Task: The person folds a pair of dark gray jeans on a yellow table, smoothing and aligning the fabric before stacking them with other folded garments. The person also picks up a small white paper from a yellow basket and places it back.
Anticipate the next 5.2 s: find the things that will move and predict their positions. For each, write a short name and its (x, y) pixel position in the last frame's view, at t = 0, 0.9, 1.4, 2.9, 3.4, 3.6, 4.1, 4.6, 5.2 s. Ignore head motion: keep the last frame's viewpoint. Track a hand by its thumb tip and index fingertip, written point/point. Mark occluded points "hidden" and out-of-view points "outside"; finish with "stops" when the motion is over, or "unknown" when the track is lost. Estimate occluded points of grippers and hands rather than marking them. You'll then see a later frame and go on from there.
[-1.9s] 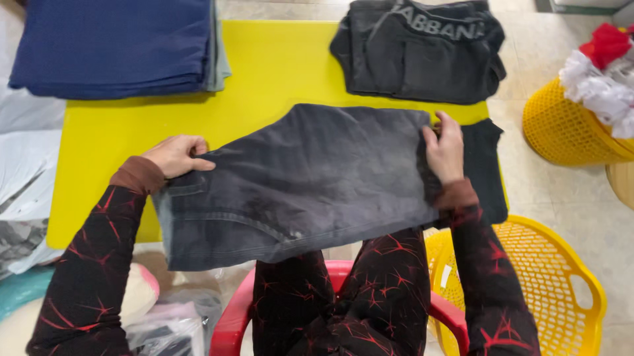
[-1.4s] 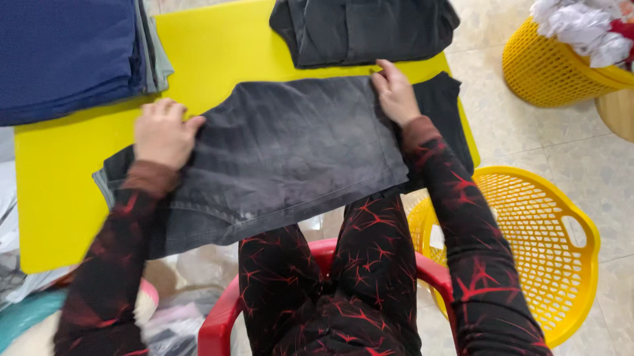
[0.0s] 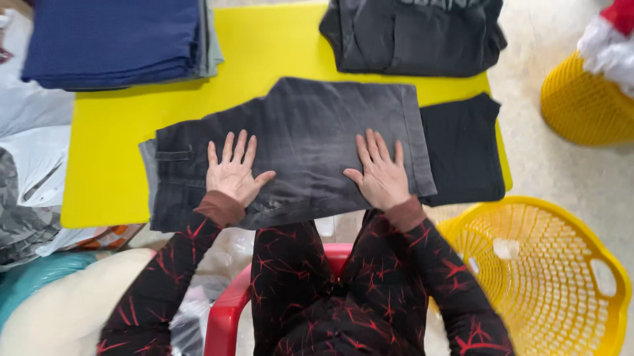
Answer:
left hand: (274, 171)/(253, 133) (318, 168)/(293, 125) (355, 196)/(347, 157) (253, 150)/(226, 118) (254, 176)/(234, 146) (261, 175)/(244, 146) (290, 174)/(274, 143) (244, 223)/(257, 193) (191, 207)/(199, 188)
right hand: (345, 170)/(360, 135) (358, 161)/(377, 133) (366, 146)/(385, 118) (274, 131)/(278, 96) (287, 183)/(280, 148) (300, 180)/(302, 148) (352, 173)/(366, 139) (365, 215)/(372, 170) (389, 187)/(383, 168)

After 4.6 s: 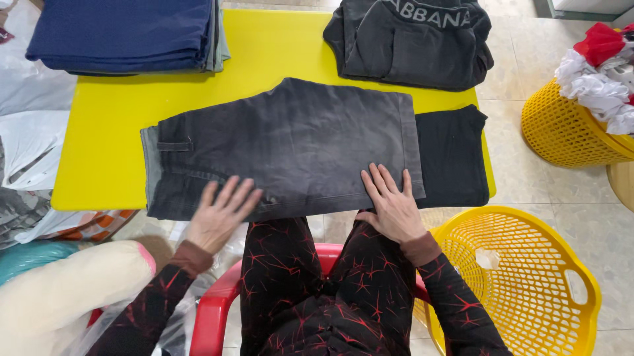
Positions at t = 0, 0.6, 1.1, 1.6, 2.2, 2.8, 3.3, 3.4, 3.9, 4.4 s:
dark gray jean shorts: (287, 155) (290, 152) (268, 85) (266, 153) stops
left hand: (238, 218)/(253, 189) (186, 199)/(196, 181) (62, 94)/(30, 44) (198, 88)/(192, 73) (294, 107)/(280, 96) (324, 156)/(327, 126) (358, 140)/(360, 111) (356, 134)/(355, 105) (340, 142)/(333, 112) (328, 159)/(318, 128)
right hand: (357, 216)/(366, 172) (381, 190)/(376, 172) (492, 52)/(517, 37) (362, 108)/(363, 90) (341, 183)/(351, 152) (325, 183)/(339, 148) (370, 177)/(383, 159) (388, 171)/(404, 162) (401, 170)/(417, 173) (401, 173)/(414, 178)

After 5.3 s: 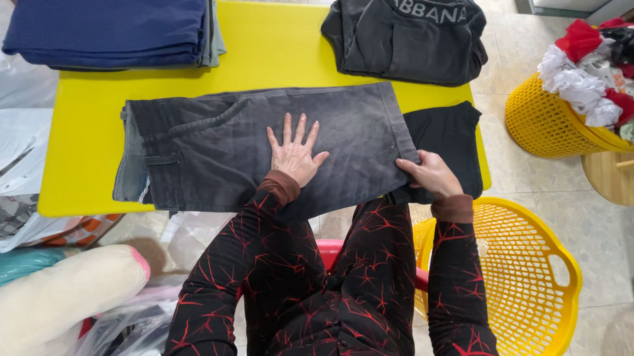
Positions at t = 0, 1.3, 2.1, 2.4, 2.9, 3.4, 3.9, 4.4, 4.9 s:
dark gray jean shorts: (269, 152) (240, 141) (210, 153) (215, 159) (257, 159) (252, 148) (252, 148) (252, 148) (255, 160)
left hand: (327, 153)/(316, 122) (205, 114)/(212, 105) (153, 140)/(157, 120) (149, 128)/(152, 131) (220, 105)/(207, 105) (260, 145)/(238, 113) (240, 155)/(214, 120) (228, 162)/(193, 138) (209, 142)/(191, 122)
right hand: (400, 162)/(401, 164) (183, 186)/(184, 168) (266, 70)/(253, 56) (244, 86)/(237, 85) (314, 131)/(329, 134) (261, 138)/(245, 109) (255, 139)/(249, 100) (258, 119)/(265, 93) (237, 92)/(244, 88)

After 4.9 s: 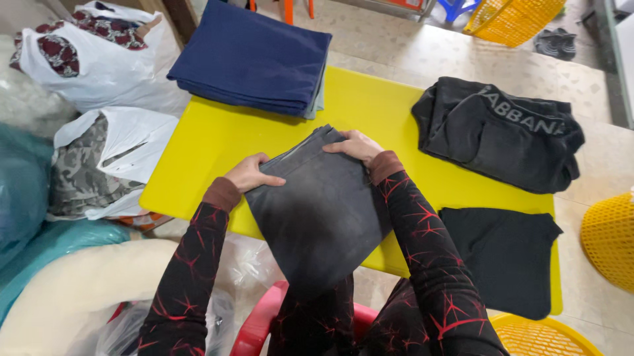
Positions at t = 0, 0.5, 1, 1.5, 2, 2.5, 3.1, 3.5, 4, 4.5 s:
dark gray jean shorts: (319, 210) (348, 196) (361, 202) (350, 204) (346, 203) (342, 206) (343, 202) (334, 203) (360, 198) (353, 200)
left hand: (285, 183)/(274, 159) (318, 178)/(322, 149) (323, 240)/(332, 234) (356, 210)/(347, 181) (358, 301)/(359, 249) (292, 251)/(317, 233) (346, 236)/(344, 202) (286, 229)/(278, 214) (332, 157)/(330, 135) (459, 119)/(437, 127)
right hand: (323, 147)/(327, 142) (389, 148)/(387, 120) (381, 267)/(379, 254) (353, 213)/(353, 183) (373, 192)/(382, 168) (385, 239)/(406, 219) (358, 225)/(368, 190) (387, 190)/(402, 179) (482, 183)/(489, 186) (547, 167)/(557, 170)

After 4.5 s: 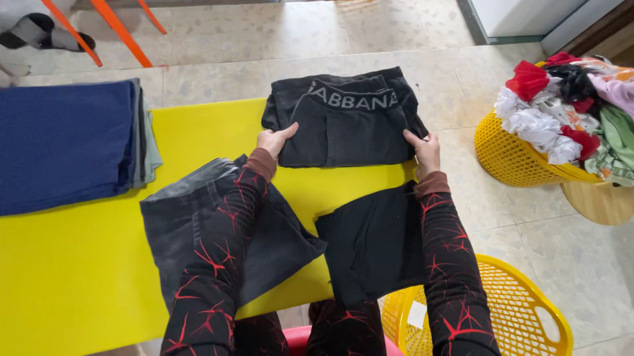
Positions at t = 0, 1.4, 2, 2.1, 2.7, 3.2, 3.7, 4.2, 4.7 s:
dark gray jean shorts: (238, 235) (240, 235) (346, 102) (341, 115) (346, 129) stops
black garment with gray lettering: (345, 119) (270, 118) stops
yellow plastic laundry basket: (485, 314) (485, 314) (485, 314) (485, 314) (485, 314) (485, 314) (488, 346) (482, 343) (494, 331)
left hand: (303, 115)/(296, 124) (186, 245)/(186, 228) (321, 81)/(308, 52) (316, 85)/(299, 60) (348, 135)/(340, 99) (357, 235)/(365, 203) (350, 272)/(356, 237) stops
right hand: (402, 127)/(415, 123) (265, 207)/(269, 187) (393, 82)/(406, 75) (385, 94)/(402, 82) (343, 129)/(353, 91) (447, 343)/(466, 337) outside/(388, 349) outside (382, 306)/(397, 293)

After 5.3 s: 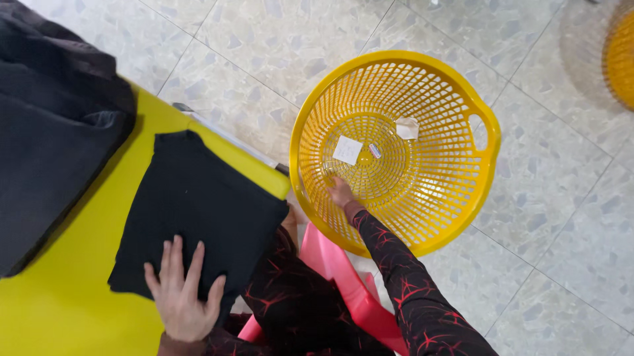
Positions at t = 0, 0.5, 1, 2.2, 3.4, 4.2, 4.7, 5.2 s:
small white paper note: (348, 150) (348, 150) (351, 158) (376, 135) (338, 126) (336, 129) (336, 125) (340, 129)
left hand: (223, 275)/(200, 245) (208, 315)/(190, 296) (206, 316)/(194, 304) (235, 217)/(211, 192) (204, 207)/(197, 195) (204, 206)/(198, 196) (204, 204)/(198, 194) (218, 207)/(202, 188)
right hand: (317, 180)/(325, 163) (352, 157)/(354, 134) (355, 160)/(364, 142) (386, 142)/(382, 124) (356, 131)/(358, 115) (356, 128)/(354, 122) (355, 127)/(356, 121) (355, 132)/(358, 122)

